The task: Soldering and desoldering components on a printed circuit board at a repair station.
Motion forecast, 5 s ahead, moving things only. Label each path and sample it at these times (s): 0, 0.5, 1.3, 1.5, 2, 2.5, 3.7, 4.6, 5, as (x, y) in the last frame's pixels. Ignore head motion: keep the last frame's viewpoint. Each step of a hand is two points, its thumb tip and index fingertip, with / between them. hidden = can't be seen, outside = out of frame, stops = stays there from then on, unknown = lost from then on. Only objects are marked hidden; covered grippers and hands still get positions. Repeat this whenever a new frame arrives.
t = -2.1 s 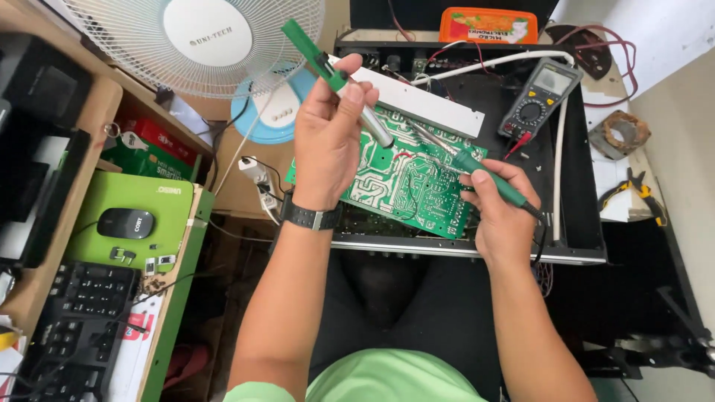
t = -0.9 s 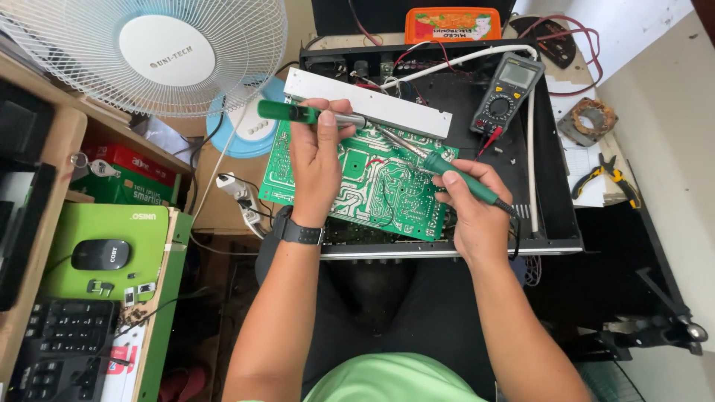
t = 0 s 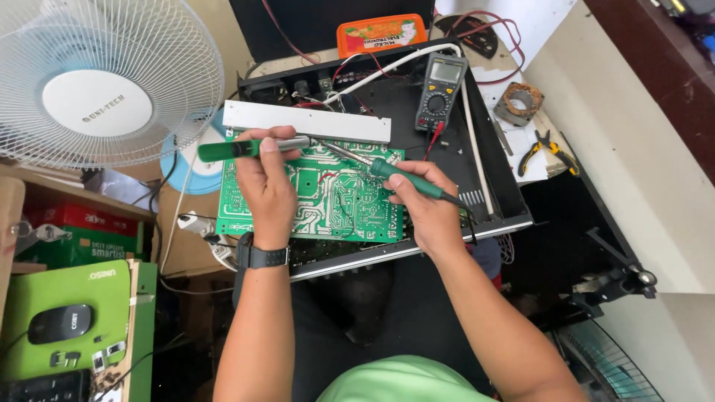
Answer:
green and silver desoldering pump: (256, 147) (257, 147) (265, 144) (272, 138) (215, 151) (211, 193) (307, 245) (258, 220) (301, 212)
left hand: (264, 141)/(269, 134) (265, 139)/(271, 134) (276, 138)/(280, 130) (288, 132)/(290, 127) (217, 143)/(230, 128) (181, 187)/(226, 176) (299, 219)/(322, 259) (236, 194)/(283, 219) (308, 220)/(302, 203)
right hand: (390, 177)/(397, 166) (390, 177)/(396, 165) (390, 178)/(397, 166) (391, 178)/(398, 167) (392, 178)/(399, 167) (402, 175)/(406, 166) (408, 176)/(412, 170) stops

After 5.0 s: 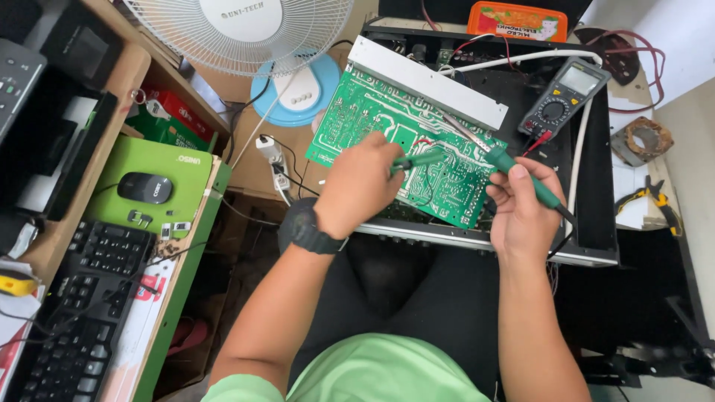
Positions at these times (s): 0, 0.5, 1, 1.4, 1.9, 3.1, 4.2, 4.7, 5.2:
green and silver desoldering pump: (393, 166) (401, 166) (388, 131) (387, 117) (407, 106) (411, 103) stops
left hand: (397, 176)/(398, 159) (399, 159)/(398, 162) (393, 139)/(388, 131) (394, 122)/(395, 124) (408, 117)/(404, 109) (411, 119)/(403, 110) stops
right hand: (517, 166)/(519, 160) (520, 169)/(521, 163) (521, 168)/(523, 162) (519, 167)/(520, 162) (511, 164)/(515, 159) (503, 161)/(510, 154) stops

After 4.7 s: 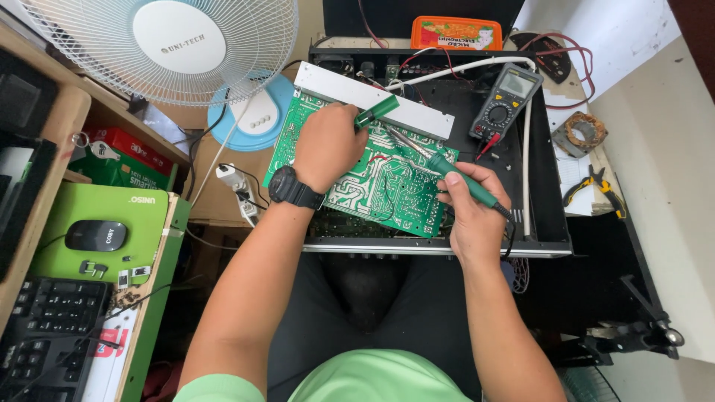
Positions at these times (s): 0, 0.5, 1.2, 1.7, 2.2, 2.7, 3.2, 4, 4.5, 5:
green and silver desoldering pump: (360, 121) (361, 122) (362, 121) (362, 121) (365, 121) (366, 158) (338, 126) (298, 106) (325, 98) (329, 98)
left hand: (363, 132)/(354, 125) (365, 133)/(354, 127) (365, 134)/(355, 126) (366, 133)/(355, 123) (372, 138)/(360, 133) (370, 171)/(361, 166) (347, 151)/(358, 119) (307, 103)/(316, 94) (338, 104)/(338, 78) (342, 108)/(339, 81)

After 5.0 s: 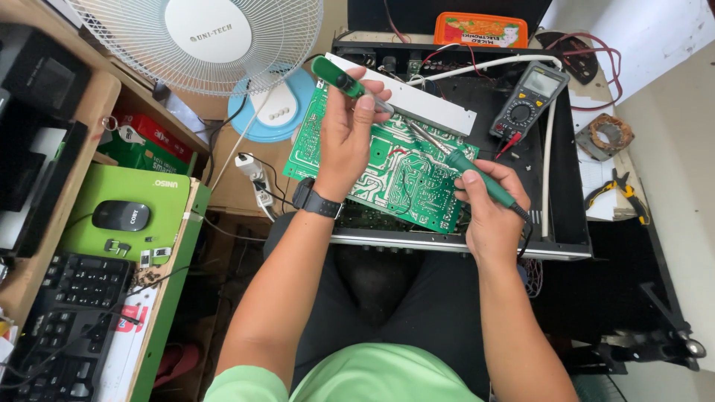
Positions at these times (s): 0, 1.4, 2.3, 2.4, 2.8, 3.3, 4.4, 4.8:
green and silver desoldering pump: (354, 89) (362, 96) (362, 96) (362, 96) (361, 96) (362, 96) (325, 89) (327, 110)
green-handled soldering iron: (463, 164) (462, 164) (461, 164) (461, 164) (460, 163) (461, 164) (466, 166) (476, 168)
left hand: (366, 99)/(365, 73) (373, 102)/(372, 84) (374, 102)/(375, 84) (374, 102)/(375, 84) (373, 102)/(374, 86) (374, 102)/(374, 86) (326, 88)/(336, 67) (300, 88)/(346, 112)
right hand: (470, 171)/(475, 165) (467, 172)/(475, 164) (466, 173)/(475, 164) (466, 172)/(475, 164) (466, 172)/(475, 165) (466, 173)/(475, 165) (477, 170)/(481, 165) (489, 175)/(492, 169)

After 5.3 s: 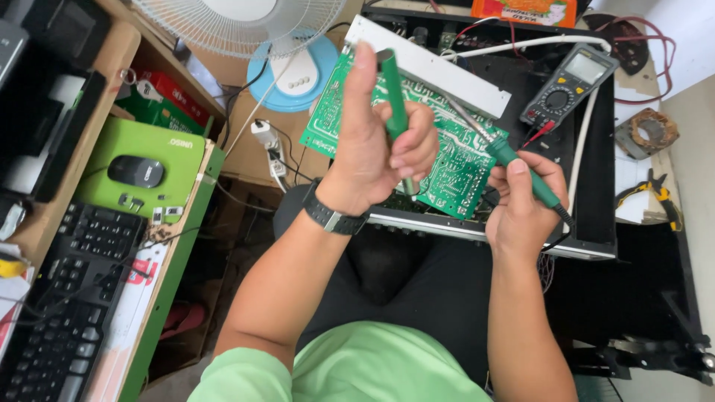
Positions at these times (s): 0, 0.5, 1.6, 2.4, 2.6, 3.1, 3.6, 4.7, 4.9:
green and silver desoldering pump: (398, 123) (423, 143) (393, 114) (363, 73) (385, 104) (388, 98) (410, 126) (457, 132) (449, 124)
green-handled soldering iron: (506, 155) (503, 152) (501, 150) (502, 151) (501, 152) (506, 150) (506, 148) (541, 126) (533, 125)
left hand: (362, 55)/(393, 152) (422, 96)/(419, 162) (373, 78)/(407, 119) (383, 81)/(388, 75) (390, 108)/(391, 107) (384, 129)/(411, 95) (406, 146)/(406, 155) (455, 173)/(456, 168) (452, 166)/(455, 161)
right hand: (518, 161)/(521, 157) (517, 158)/(519, 156) (512, 154)/(516, 149) (516, 154)/(517, 150) (515, 155)/(516, 151) (522, 156)/(521, 152) (522, 153)/(523, 148) (473, 159)/(522, 143) (474, 153)/(519, 139)

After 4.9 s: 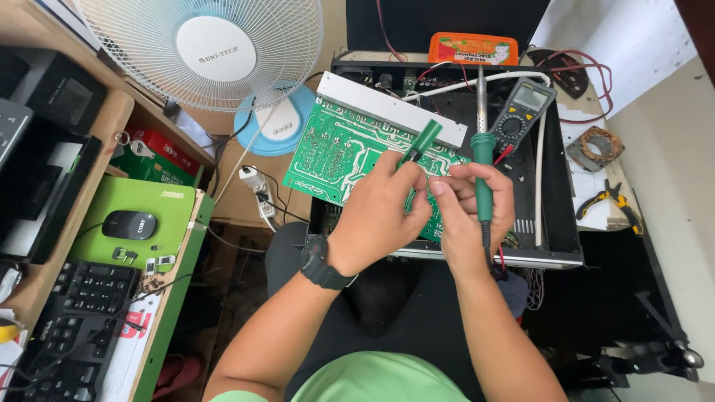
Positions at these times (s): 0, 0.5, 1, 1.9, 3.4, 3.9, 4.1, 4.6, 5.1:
green and silver desoldering pump: (409, 159) (386, 155) (378, 152) (358, 125) (364, 121) stops
green-handled soldering iron: (483, 153) (474, 148) (465, 143) (479, 176) (465, 168) stops
left hand: (417, 195)/(419, 191) (405, 185)/(403, 180) (399, 178)/(401, 175) (375, 143)/(372, 142) stops
right hand: (437, 181)/(472, 166) (436, 173)/(471, 157) (428, 169)/(462, 153) (507, 182)/(494, 174) (478, 170)/(478, 164) stops

